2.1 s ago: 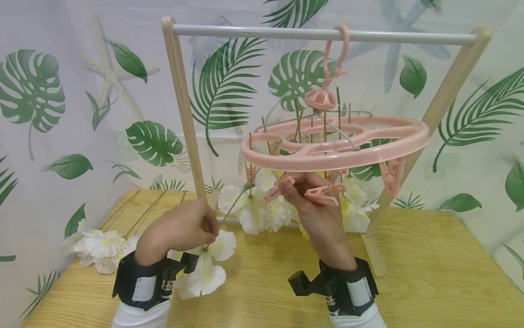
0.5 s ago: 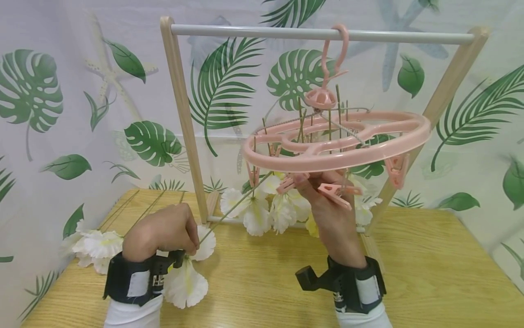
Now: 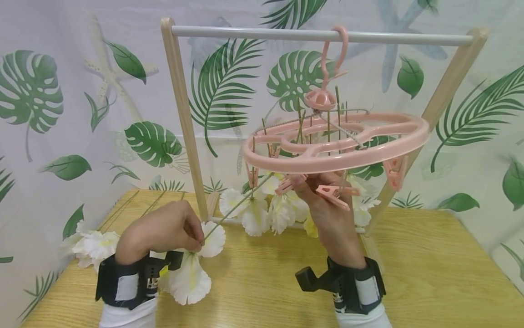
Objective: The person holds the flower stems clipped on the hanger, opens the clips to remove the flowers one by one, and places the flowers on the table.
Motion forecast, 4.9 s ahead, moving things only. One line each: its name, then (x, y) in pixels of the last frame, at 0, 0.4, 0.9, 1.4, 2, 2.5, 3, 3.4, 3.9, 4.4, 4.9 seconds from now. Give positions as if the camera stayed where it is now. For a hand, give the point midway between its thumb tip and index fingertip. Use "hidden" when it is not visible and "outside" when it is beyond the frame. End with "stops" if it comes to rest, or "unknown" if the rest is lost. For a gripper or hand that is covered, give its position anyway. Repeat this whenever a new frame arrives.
white artificial flower with long stem: (193, 264) (190, 267) (193, 266) (200, 252) (207, 229) (208, 220) (207, 218) (202, 213) (163, 199) (117, 203) (105, 223)
left hand: (215, 241) (213, 245) (216, 247) (221, 231) (220, 212) (218, 202) (219, 197) (214, 193) (172, 179) (130, 175) (113, 183)
right hand: (298, 171) (299, 170) (299, 171) (297, 171) (291, 174) (285, 177) (278, 183) (276, 185) (290, 198) (296, 204) (300, 208)

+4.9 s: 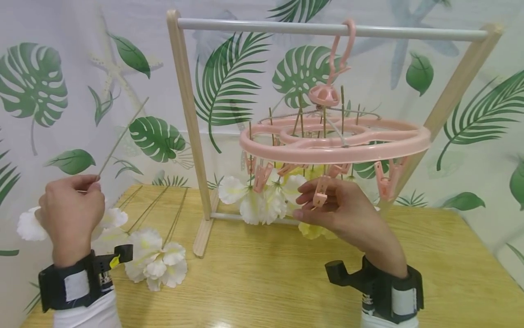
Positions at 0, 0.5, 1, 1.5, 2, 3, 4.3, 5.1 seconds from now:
white artificial flower with long stem: (110, 219) (31, 227) (36, 232) (43, 236) (50, 242) (84, 249) stops
left hand: (117, 178) (115, 191) (122, 206) (123, 216) (123, 219) (139, 212) (268, 191) (279, 197)
right hand: (306, 206) (302, 201) (302, 200) (302, 201) (303, 202) (328, 199) (336, 184) (326, 175)

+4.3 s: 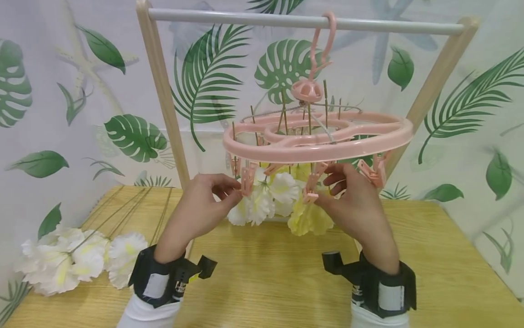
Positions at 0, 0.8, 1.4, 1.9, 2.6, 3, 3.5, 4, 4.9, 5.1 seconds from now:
yellow artificial flower with long stem: (309, 216) (309, 216) (309, 216) (282, 225) (282, 228) (282, 228) (274, 227) (276, 227) stops
left hand: (252, 190) (264, 195) (282, 193) (289, 194) stops
right hand: (321, 180) (310, 172) (295, 179) (289, 180) (292, 173) (299, 165) (293, 171) (295, 166) stops

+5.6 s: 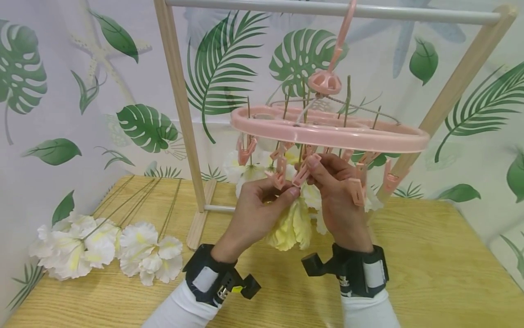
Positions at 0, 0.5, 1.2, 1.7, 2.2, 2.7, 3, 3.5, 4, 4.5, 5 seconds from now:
yellow artificial flower with long stem: (291, 227) (289, 227) (286, 227) (282, 227) (275, 231) (260, 239) (251, 246) (238, 248) (234, 251) (233, 249) (230, 238)
left hand: (302, 191) (301, 191) (300, 190) (298, 190) (293, 195) (284, 203) (278, 210) (267, 216) (263, 223) (262, 228) (252, 215)

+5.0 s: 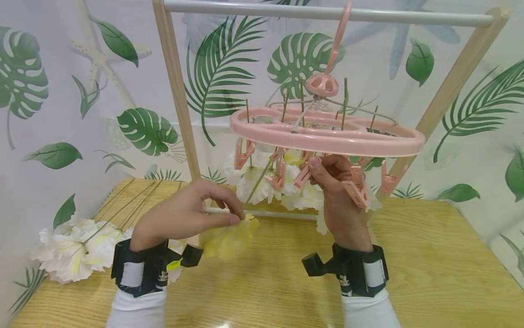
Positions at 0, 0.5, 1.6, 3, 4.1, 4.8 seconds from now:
yellow artificial flower with long stem: (229, 239) (207, 218) (185, 202) (131, 180) hidden (121, 226)
left hand: (251, 216) (227, 189) (207, 167) (143, 142) (140, 169) (151, 200)

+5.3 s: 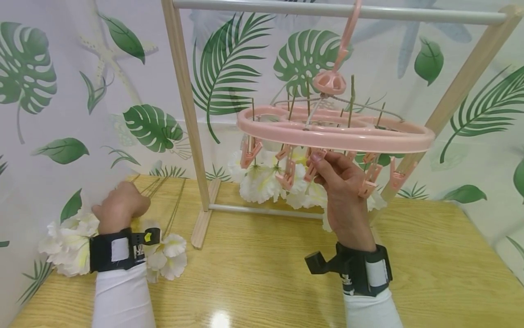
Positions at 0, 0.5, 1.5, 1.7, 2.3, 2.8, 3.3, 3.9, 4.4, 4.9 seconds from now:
left hand: (160, 202) (164, 207) (166, 208) (168, 207) (179, 196) (228, 175) (263, 168) (278, 165) (286, 165) (289, 171)
right hand: (317, 158) (318, 158) (318, 160) (317, 160) (307, 166) (298, 174) (291, 174) (297, 167) (297, 168) (300, 163)

